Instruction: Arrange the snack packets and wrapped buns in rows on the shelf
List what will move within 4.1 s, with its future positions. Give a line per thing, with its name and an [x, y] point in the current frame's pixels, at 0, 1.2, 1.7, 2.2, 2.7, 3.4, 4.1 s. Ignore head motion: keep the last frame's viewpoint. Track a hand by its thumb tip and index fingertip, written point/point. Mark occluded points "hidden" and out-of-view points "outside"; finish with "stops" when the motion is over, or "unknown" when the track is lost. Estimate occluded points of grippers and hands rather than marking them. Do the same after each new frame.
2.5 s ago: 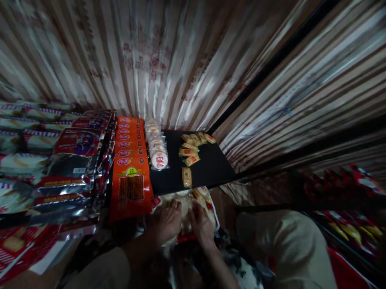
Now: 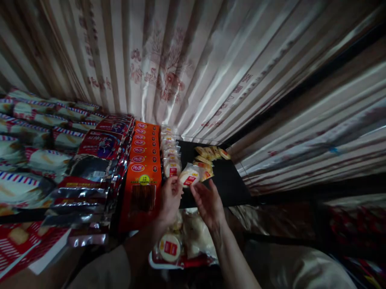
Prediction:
wrapped round white bun with red label: [190, 177] [178, 177] stops
left hand: [181, 182]/[180, 180] [178, 195]/[181, 185] [178, 195]/[181, 186] [183, 197]/[189, 194] [196, 249]/[199, 236] [200, 249]/[201, 223] [199, 216]/[203, 206]
right hand: [207, 178]/[197, 183] [184, 181]/[182, 184] [182, 184]/[181, 182] [190, 200]/[189, 190] [201, 238]/[203, 228] [205, 232]/[205, 234] [209, 216]/[208, 212]

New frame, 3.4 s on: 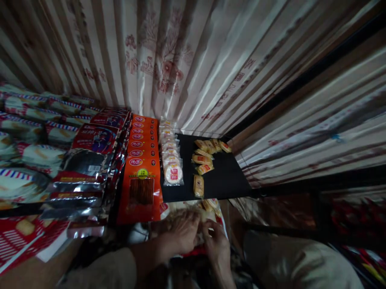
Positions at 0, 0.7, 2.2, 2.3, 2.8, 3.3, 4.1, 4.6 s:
wrapped round white bun with red label: hidden [198, 201] [175, 178] [176, 177] [175, 177] [172, 180] stops
left hand: [199, 240]/[200, 215] [197, 209]/[202, 198] [171, 182]/[169, 166] [171, 182]/[170, 166] [170, 184]/[171, 167] [196, 217]/[201, 216] [196, 242]/[199, 221] [192, 236]/[197, 230]
right hand: [204, 223]/[204, 226] [207, 208]/[207, 205] [180, 181]/[185, 171] [180, 181]/[185, 172] [178, 184]/[183, 174] [197, 213]/[197, 204] [207, 225]/[209, 218] [210, 224]/[213, 219]

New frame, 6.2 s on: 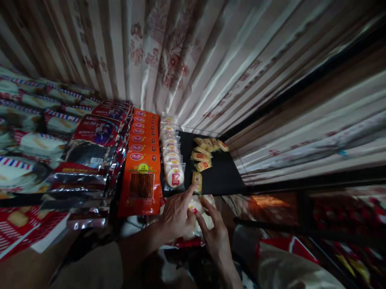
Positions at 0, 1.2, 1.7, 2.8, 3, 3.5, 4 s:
wrapped round white bun with red label: [195, 209] [177, 178] [175, 177] stops
left hand: [189, 212]/[196, 186] [181, 192]/[185, 191] [179, 192]/[182, 185] [177, 184]/[181, 180] stops
right hand: [198, 214]/[201, 201] [183, 191]/[183, 179] [187, 179]/[184, 172] [165, 131]/[164, 124] [164, 132]/[163, 125] [162, 125]/[161, 120] [162, 128]/[159, 123]

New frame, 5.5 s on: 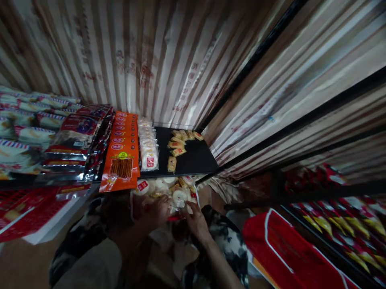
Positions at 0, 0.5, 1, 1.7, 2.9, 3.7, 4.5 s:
wrapped round white bun with red label: [179, 198] [178, 197] [182, 196] [184, 202] [182, 205] [177, 189] [155, 171]
left hand: [168, 208]/[173, 202] [172, 205]/[175, 195] [182, 203]/[177, 192] [184, 214]/[178, 199] [192, 217]/[191, 209] [172, 195]/[163, 182] [159, 176]/[150, 165]
right hand: [185, 208]/[184, 201] [184, 205]/[183, 198] [189, 202]/[186, 196] [186, 206]/[184, 204] [193, 210]/[183, 200] [180, 187]/[176, 187] [159, 169]/[157, 172]

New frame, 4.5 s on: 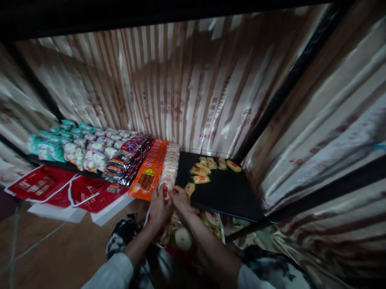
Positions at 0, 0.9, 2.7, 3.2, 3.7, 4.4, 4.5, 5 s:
wrapped round white bun with red label: [165, 189] [167, 184] [169, 178] [169, 177] [169, 178] [166, 178] stops
left hand: [168, 196]/[163, 183] [171, 187]/[165, 179] [168, 182]/[166, 175] [169, 183]/[166, 175] stops
right hand: [170, 189]/[168, 191] [178, 166]/[177, 161] [169, 145]/[170, 145] unknown

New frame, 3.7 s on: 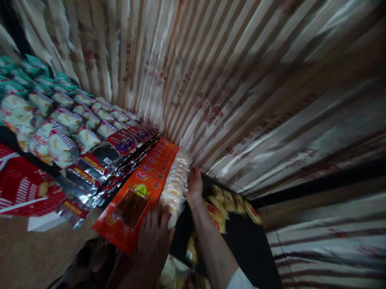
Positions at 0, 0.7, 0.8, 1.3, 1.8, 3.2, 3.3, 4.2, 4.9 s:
left hand: [166, 223]/[166, 208] [170, 223]/[165, 207] [171, 223]/[166, 207] [173, 228]/[166, 208] outside outside outside outside outside
right hand: [199, 167]/[189, 161] [199, 193]/[191, 184] [196, 195]/[187, 187] [215, 241]/[212, 222] outside outside outside outside outside

